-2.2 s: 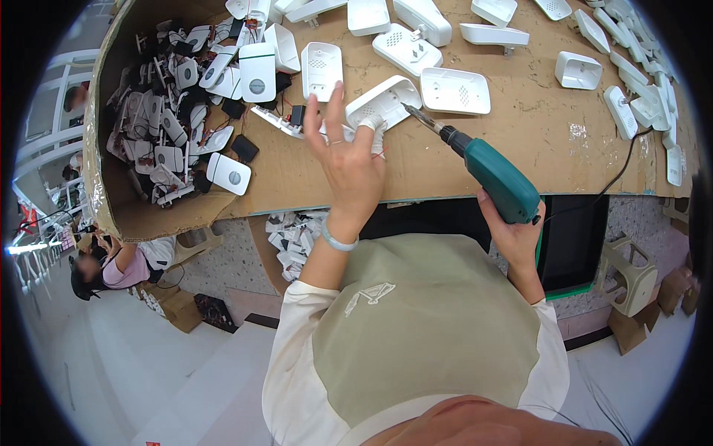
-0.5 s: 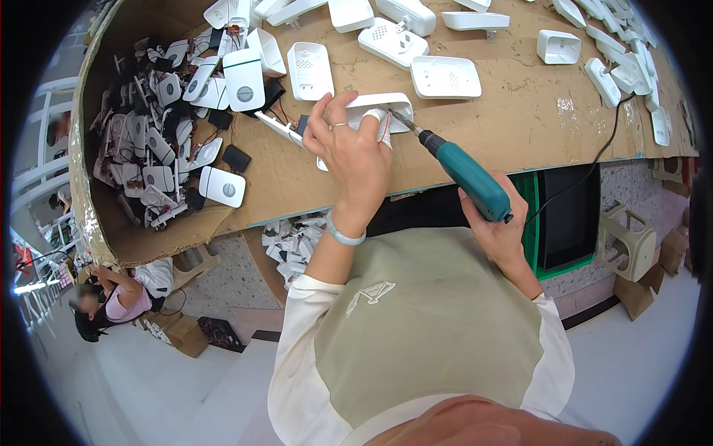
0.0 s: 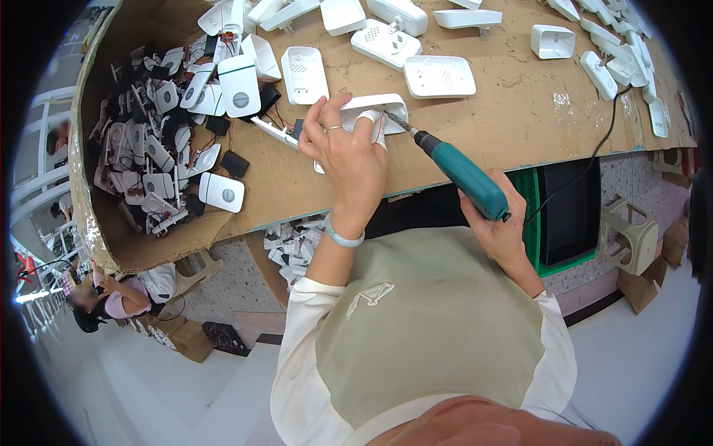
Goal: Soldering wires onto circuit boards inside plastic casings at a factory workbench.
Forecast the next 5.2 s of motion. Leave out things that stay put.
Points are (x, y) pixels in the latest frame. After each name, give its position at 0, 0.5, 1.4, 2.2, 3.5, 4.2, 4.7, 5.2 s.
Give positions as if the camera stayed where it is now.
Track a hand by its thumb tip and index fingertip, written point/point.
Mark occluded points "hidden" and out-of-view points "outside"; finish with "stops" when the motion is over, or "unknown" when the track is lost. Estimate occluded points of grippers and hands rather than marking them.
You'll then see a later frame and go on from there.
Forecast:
green soldering gun: (461, 175) (461, 175) (499, 197) (472, 186) (485, 190) (528, 193) (531, 182) (524, 173)
white plastic back casing: (375, 114) (376, 113) (373, 117) (378, 115) (381, 114) (392, 136) (208, 244) (217, 258)
white wired front panel: (320, 166) (320, 166) (350, 149) (323, 164) (323, 164) (331, 171) (264, 232) (262, 235)
left hand: (370, 133)/(369, 122) (372, 130)/(370, 120) (386, 145)/(368, 133) (376, 129)/(375, 115) (370, 132)/(372, 122) (392, 138)/(381, 131) (208, 268)/(211, 206) (218, 264)/(210, 241)
right hand: (464, 197)/(473, 184) (465, 199)/(472, 186) (483, 211)/(492, 198) (466, 202)/(475, 187) (473, 206)/(483, 193) (498, 207)/(509, 191) (502, 199)/(512, 177) (489, 193)/(499, 168)

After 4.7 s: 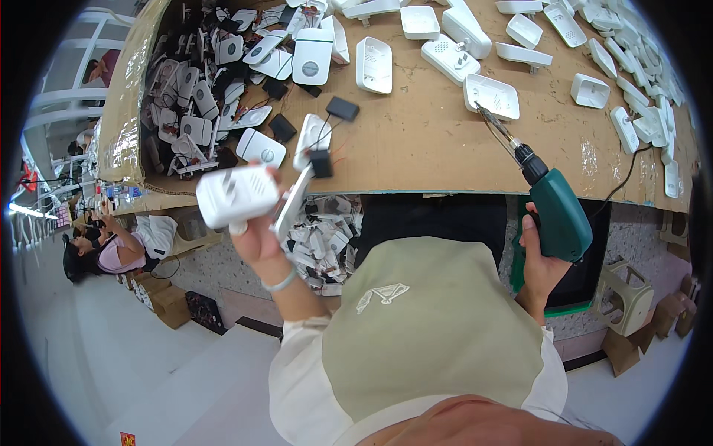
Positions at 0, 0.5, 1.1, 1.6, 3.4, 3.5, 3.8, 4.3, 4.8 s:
green soldering gun: (554, 206) (549, 196) (564, 195) (595, 199) (503, 193) (501, 193) (490, 187) stops
white plastic back casing: (237, 194) (237, 216) hidden hidden hidden hidden hidden hidden hidden
white plastic back casing: (491, 97) (491, 97) (491, 97) (489, 99) (433, 122) stops
white wired front panel: (313, 140) (313, 140) (313, 140) (313, 140) (392, 142) (392, 142) hidden hidden hidden
left hand: (231, 217)/(248, 160) (236, 222)/(233, 198) (301, 256)/(292, 259) (477, 129)/(487, 114) (413, 148)/(407, 143) stops
right hand: (526, 217)/(538, 199) (516, 209)/(528, 188) (533, 205)/(546, 186) (563, 203)/(572, 194) (494, 207)/(503, 199) (493, 207)/(501, 198) (485, 203)/(494, 192) (487, 207)/(495, 195) (489, 208)/(496, 192)

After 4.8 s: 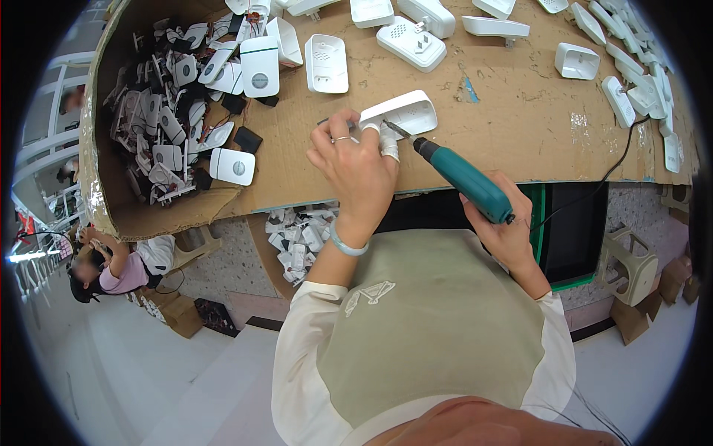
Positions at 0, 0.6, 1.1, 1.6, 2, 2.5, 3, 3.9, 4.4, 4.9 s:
green soldering gun: (467, 180) (465, 180) (464, 180) (463, 181) (485, 189) (496, 195) (500, 195) (469, 176) (464, 175) (463, 175)
white wired front panel: hidden hidden hidden hidden hidden (350, 145) (349, 144) (392, 161) stops
left hand: (383, 141)/(373, 142) (382, 143)/(374, 141) (382, 144)/(374, 142) (382, 144)/(374, 143) (385, 139)/(374, 141) (379, 146)/(367, 139) (388, 159)/(384, 144) (370, 144)/(367, 128) (372, 132)/(366, 123) (372, 131)/(367, 122)
right hand: (469, 201)/(474, 185) (469, 202)/(473, 184) (468, 203)/(472, 185) (469, 205)/(472, 187) (477, 206)/(484, 191) (483, 210)/(492, 195) (484, 211)/(492, 197) (468, 195)/(473, 181) stops

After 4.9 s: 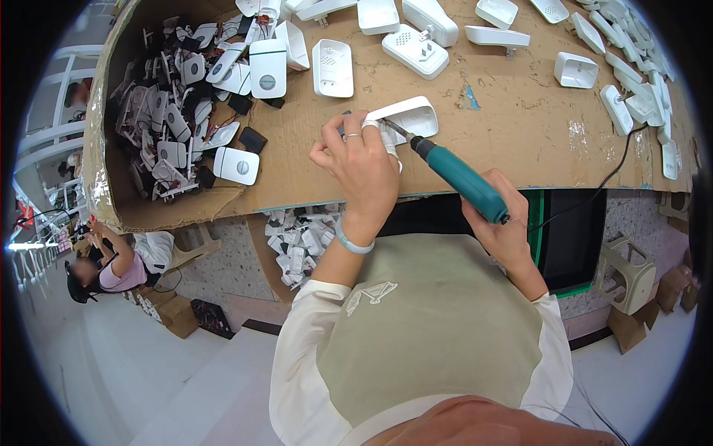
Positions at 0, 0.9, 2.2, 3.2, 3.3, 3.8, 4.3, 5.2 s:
green soldering gun: (462, 181) (521, 190) (542, 187) (556, 182) (553, 183) (557, 181) (551, 178) (527, 187)
white plastic back casing: (332, 68) (332, 68) (369, 78) (366, 116) (389, 130) (399, 116) stops
white wired front panel: (396, 165) (382, 173) hidden hidden hidden hidden hidden hidden
white wired front panel: (267, 69) (267, 69) (267, 69) (267, 69) (267, 69) (267, 69) (283, 140) (291, 150)
left hand: (375, 136)/(370, 127) (368, 137)/(360, 134) (355, 96)/(351, 81) (344, 111)/(332, 84) (362, 116)/(349, 98) (385, 134)/(334, 104) (287, 140)/(248, 118) (300, 158)/(292, 147)
right hand: (467, 204)/(472, 186) (495, 206)/(507, 190) (514, 202)/(524, 184) (525, 194)/(538, 179) (523, 196)/(535, 180) (526, 193)/(536, 177) (521, 192)/(533, 175) (499, 204)/(509, 188)

